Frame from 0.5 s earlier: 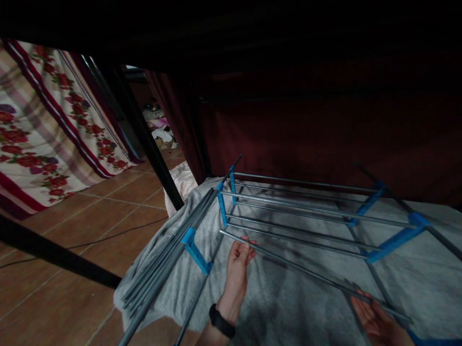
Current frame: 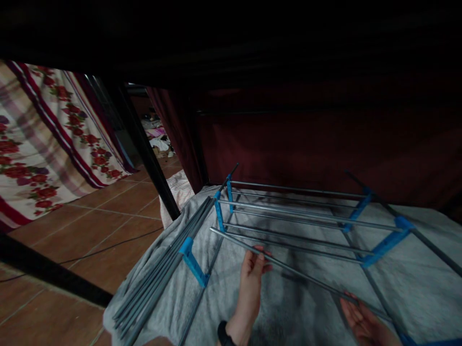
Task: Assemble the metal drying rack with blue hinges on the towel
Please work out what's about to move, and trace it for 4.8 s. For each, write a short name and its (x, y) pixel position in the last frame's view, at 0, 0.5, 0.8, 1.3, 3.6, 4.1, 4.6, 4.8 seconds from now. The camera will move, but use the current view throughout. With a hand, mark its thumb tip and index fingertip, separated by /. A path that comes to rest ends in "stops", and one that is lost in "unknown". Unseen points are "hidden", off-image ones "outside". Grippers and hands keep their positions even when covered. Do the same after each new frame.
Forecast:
gray metal rod: (287, 268) (259, 247) (290, 204) (281, 264) (289, 279) stops
left hand: (264, 253)/(263, 252) (283, 260)/(283, 248) (273, 248)/(274, 238) (274, 266)/(278, 260) (243, 275)/(251, 266) (245, 275)/(253, 268) stops
right hand: (358, 304)/(359, 297) (308, 291)/(303, 291) (317, 293)/(316, 291) (332, 294)/(331, 291) unknown

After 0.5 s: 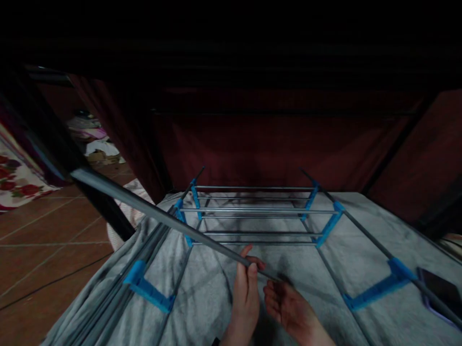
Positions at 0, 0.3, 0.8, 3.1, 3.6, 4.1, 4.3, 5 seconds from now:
gray metal rod: (227, 253) (253, 205) (250, 265) (260, 276) (262, 277) (260, 277) (260, 278) (252, 271)
left hand: (249, 262)/(251, 249) (239, 252)/(241, 241) (244, 269)/(248, 261) (216, 285)/(224, 274) (218, 285)/(226, 275) (217, 286)/(225, 277) (217, 286)/(226, 277) (218, 281)/(219, 279)
right hand: (276, 284)/(272, 286) (283, 284)/(282, 282) (295, 281)/(294, 278) unknown

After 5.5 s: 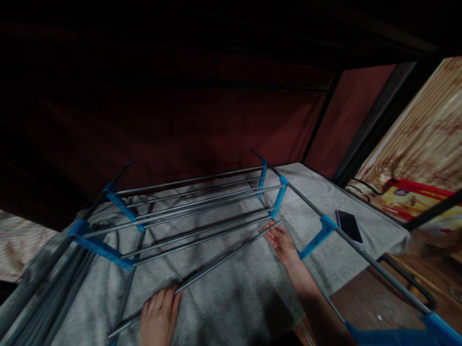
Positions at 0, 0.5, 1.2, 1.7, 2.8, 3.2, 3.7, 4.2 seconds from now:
gray metal rod: (213, 265) (214, 265) (211, 269) (208, 274) (226, 267) stops
left hand: (176, 298)/(178, 292) (178, 297)/(180, 290) (179, 296)/(180, 289) (174, 296)/(179, 289) (165, 305)/(177, 283) stops
right hand: (269, 227)/(273, 226) (269, 226)/(274, 227) (270, 235)/(279, 239) (272, 239)/(274, 239) (281, 241)/(282, 239) (281, 242)/(281, 239) stops

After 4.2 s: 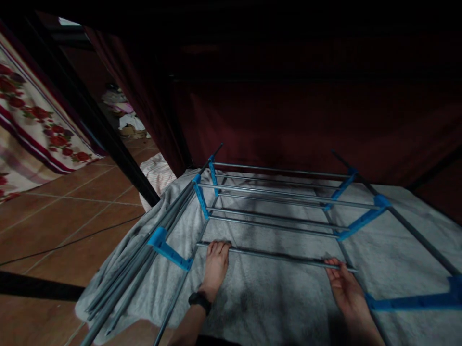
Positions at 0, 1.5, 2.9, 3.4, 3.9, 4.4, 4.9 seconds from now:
gray metal rod: (271, 256) (261, 249) (262, 250) (270, 256) stops

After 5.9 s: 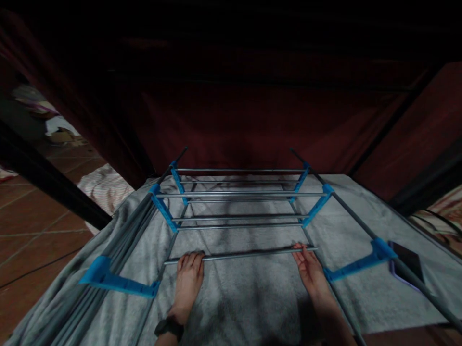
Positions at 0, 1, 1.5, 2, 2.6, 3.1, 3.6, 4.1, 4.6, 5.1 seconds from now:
gray metal rod: (242, 255) (244, 241) (248, 242) (239, 247) (235, 235) (215, 158) (269, 217) (242, 237) (231, 240) (236, 240)
right hand: (303, 248)/(303, 249) (311, 228)/(313, 231) (318, 228)/(314, 224) (308, 240)/(310, 240) (294, 259)/(297, 250) (272, 260)/(271, 257) (285, 255)/(284, 249) (289, 245)/(289, 239) (294, 233)/(296, 236) (295, 228)/(298, 230)

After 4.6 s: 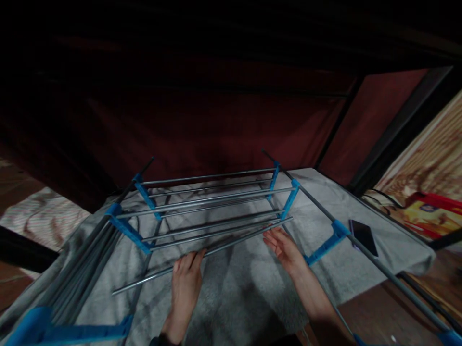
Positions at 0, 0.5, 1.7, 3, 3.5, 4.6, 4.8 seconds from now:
gray metal rod: (213, 250) (218, 249) (236, 245) (235, 255) (236, 257) (226, 258) (227, 258)
left hand: (193, 266)/(207, 252) (194, 263)/(200, 252) (163, 275)/(166, 269) (160, 272)/(156, 276) stops
right hand: (271, 230)/(274, 232) (272, 225)/(275, 226) (286, 225)/(289, 229) (283, 243)/(283, 242) stops

